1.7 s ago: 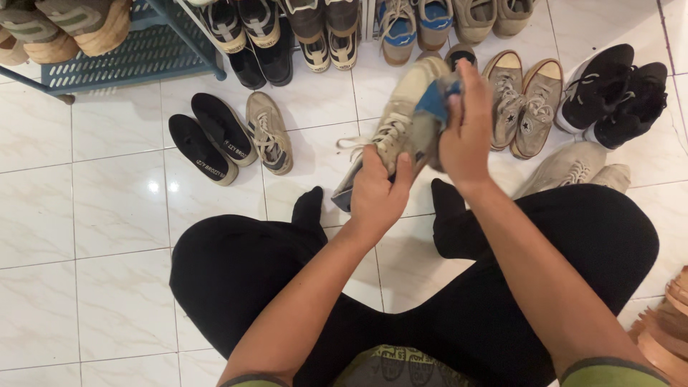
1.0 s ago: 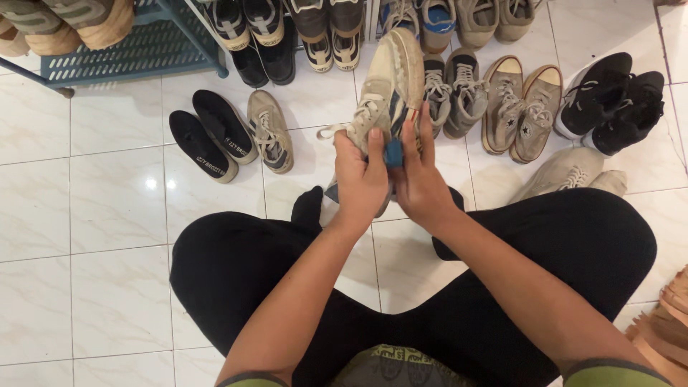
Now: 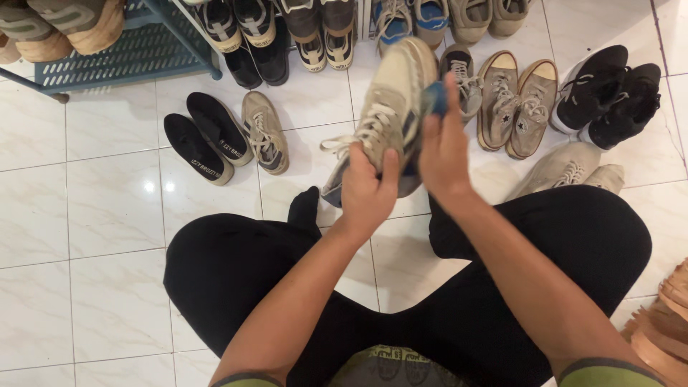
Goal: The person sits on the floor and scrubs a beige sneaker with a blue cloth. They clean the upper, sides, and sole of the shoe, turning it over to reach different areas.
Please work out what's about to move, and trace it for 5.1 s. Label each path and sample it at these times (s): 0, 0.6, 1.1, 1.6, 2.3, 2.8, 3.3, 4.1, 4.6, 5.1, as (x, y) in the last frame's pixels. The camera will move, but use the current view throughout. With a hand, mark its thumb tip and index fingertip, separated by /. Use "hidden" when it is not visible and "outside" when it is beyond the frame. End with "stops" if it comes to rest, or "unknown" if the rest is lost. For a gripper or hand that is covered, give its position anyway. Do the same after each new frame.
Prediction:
beige lace-up sneaker with navy stripes: (387, 121) (373, 117) (394, 135) (375, 127) (359, 132) (394, 143) (366, 129) (361, 129) (398, 137) (372, 125)
blue and grey cloth: (434, 102) (391, 137) (455, 90) (407, 127) (381, 151) (452, 88) (386, 143) (382, 151) (452, 85) (396, 135)
left hand: (395, 153)/(375, 150) (372, 136)/(362, 138) (401, 159)/(381, 154) (379, 143)/(368, 144) (360, 135)/(351, 143) (407, 168)/(386, 164) (368, 139)/(357, 142) (364, 137)/(354, 138) (402, 159)/(382, 153) (380, 142)/(367, 141)
right hand: (431, 116)/(454, 77) (395, 154)/(410, 110) (449, 103)/(465, 75) (405, 139)/(432, 94) (378, 171)/(398, 126) (449, 103)/(461, 72) (389, 161)/(402, 114) (382, 175)/(390, 130) (451, 98)/(459, 63) (401, 152)/(412, 109)

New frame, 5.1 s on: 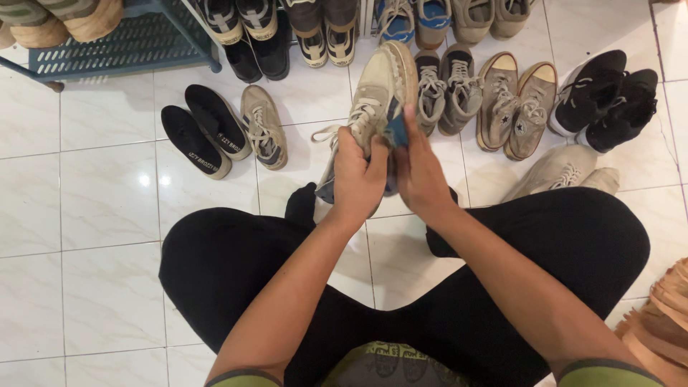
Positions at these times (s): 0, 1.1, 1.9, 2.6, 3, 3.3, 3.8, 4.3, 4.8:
beige lace-up sneaker with navy stripes: (373, 121) (392, 137) (386, 124) (373, 116) (402, 138) (408, 127) (392, 111) (407, 124) (417, 106)
blue and grey cloth: (397, 132) (443, 96) (419, 116) (389, 146) (459, 82) (478, 87) (422, 122) (467, 96) (457, 108)
left hand: (380, 139)/(367, 138) (400, 152)/(385, 144) (391, 144)/(379, 141) (372, 132)/(362, 135) (411, 165)/(393, 157) (416, 165)/(394, 159) (393, 145)/(376, 137) (414, 164)/(392, 154) (405, 151)/(382, 164)
right hand: (401, 150)/(413, 106) (443, 108)/(462, 69) (420, 134)/(432, 94) (389, 169)/(401, 123) (460, 96)/(470, 61) (475, 100)/(485, 68) (422, 139)/(439, 99) (455, 108)/(478, 76) (440, 112)/(466, 83)

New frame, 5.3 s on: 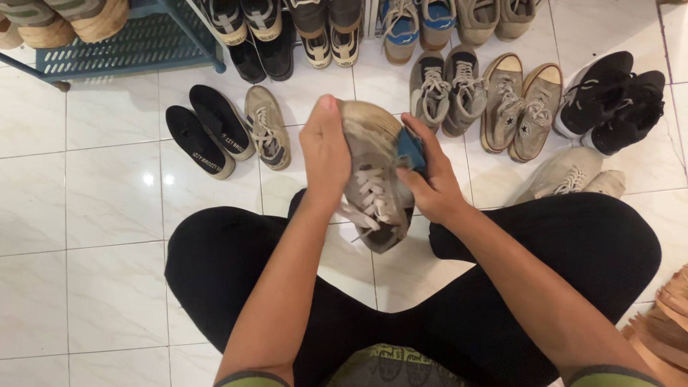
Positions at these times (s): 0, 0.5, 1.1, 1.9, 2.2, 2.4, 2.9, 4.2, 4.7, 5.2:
beige lace-up sneaker with navy stripes: (371, 168) (382, 180) (379, 184) (369, 180) (380, 188) (371, 181) (378, 187) (372, 186) (373, 189) (366, 181)
left hand: (332, 100)/(347, 120) (370, 123)/(381, 133) (369, 125)/(379, 134) (346, 110)/(361, 126) (386, 129)/(387, 144) (346, 107)/(361, 128) (373, 122)/(377, 140) (361, 114)/(370, 129) (366, 122)/(372, 138) (346, 111)/(358, 128)
right hand: (402, 173)/(406, 119) (404, 150)/(418, 111) (403, 151)/(406, 122) (397, 156)/(396, 130) (401, 152)/(406, 119) (402, 162)/(403, 130) (403, 153)/(405, 122) (400, 155)/(396, 130) (397, 158)/(400, 127) (395, 163)/(394, 133)

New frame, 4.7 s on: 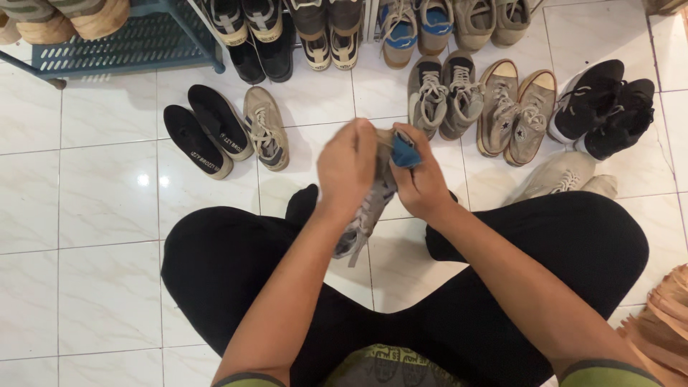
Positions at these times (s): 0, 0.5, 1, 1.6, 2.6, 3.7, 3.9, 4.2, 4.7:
blue and grey cloth: (404, 149) (403, 152) (406, 154) (405, 152) (415, 148) (414, 152) (406, 147) (418, 146) (404, 150)
left hand: (364, 122)/(370, 138) (345, 111)/(356, 128) (386, 132)/(388, 142) (347, 111)/(359, 127) (381, 130)/(383, 141) (383, 129)/(385, 146) (345, 108)/(359, 126) (381, 129)/(385, 142) (335, 108)/(354, 122)
right hand: (394, 159)/(397, 128) (392, 163)/(391, 134) (397, 162)/(398, 128) (395, 165)/(392, 135) (405, 154)/(407, 124) (405, 157)/(408, 126) (397, 160)/(390, 142) (407, 153)/(406, 125) (394, 165)/(389, 159)

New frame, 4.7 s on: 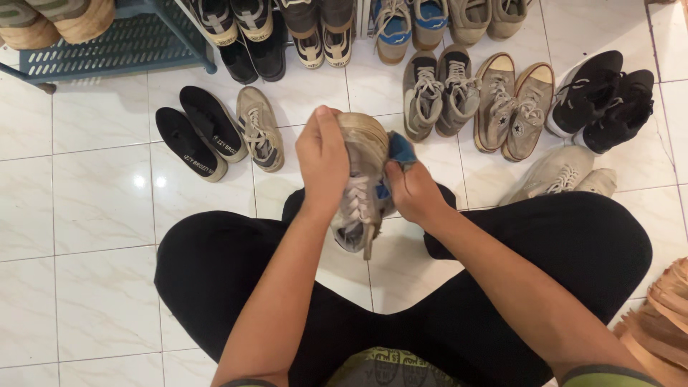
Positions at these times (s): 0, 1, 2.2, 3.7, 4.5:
beige lace-up sneaker with navy stripes: (361, 178) (363, 176) (365, 176) (330, 192) (327, 190)
blue and grey cloth: (400, 149) (403, 150) (419, 145) (392, 156) (389, 161)
left hand: (326, 109)/(346, 123) (324, 108)/(349, 123) (366, 120)/(364, 125) (368, 132)/(364, 155) (387, 144)/(368, 159)
right hand: (389, 165)/(384, 159) (392, 165)/(392, 136) (403, 155)/(421, 119) (394, 154)/(389, 134) (390, 164)/(387, 151)

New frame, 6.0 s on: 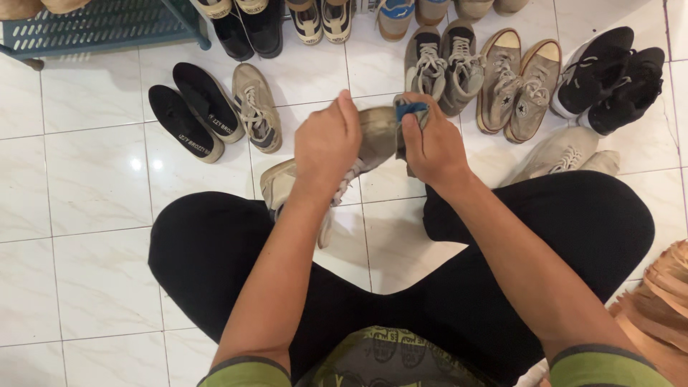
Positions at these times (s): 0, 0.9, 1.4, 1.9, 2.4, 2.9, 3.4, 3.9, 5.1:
beige lace-up sneaker with navy stripes: (335, 161) (330, 178) (348, 132) (380, 128) (412, 83) (388, 105) (403, 117) (375, 114) (398, 139)
blue and grey cloth: (410, 118) (389, 134) (404, 126) (431, 117) (451, 112) (448, 102) (459, 102) (457, 104) (436, 85)
left hand: (348, 95)/(350, 120) (380, 118)/(370, 139) (285, 75)/(318, 96) (370, 98)/(338, 91) (395, 154)/(381, 123) (376, 105)/(372, 103) (381, 110)/(353, 85) (362, 94)/(352, 94) (393, 114)/(376, 115)
right hand: (407, 116)/(405, 96) (385, 135)/(386, 123) (411, 121)/(405, 124) (398, 120)/(405, 121) (438, 93)/(442, 84) (449, 88)/(436, 80) (436, 96)/(438, 88) (461, 79)/(465, 63) (438, 85)/(445, 49)

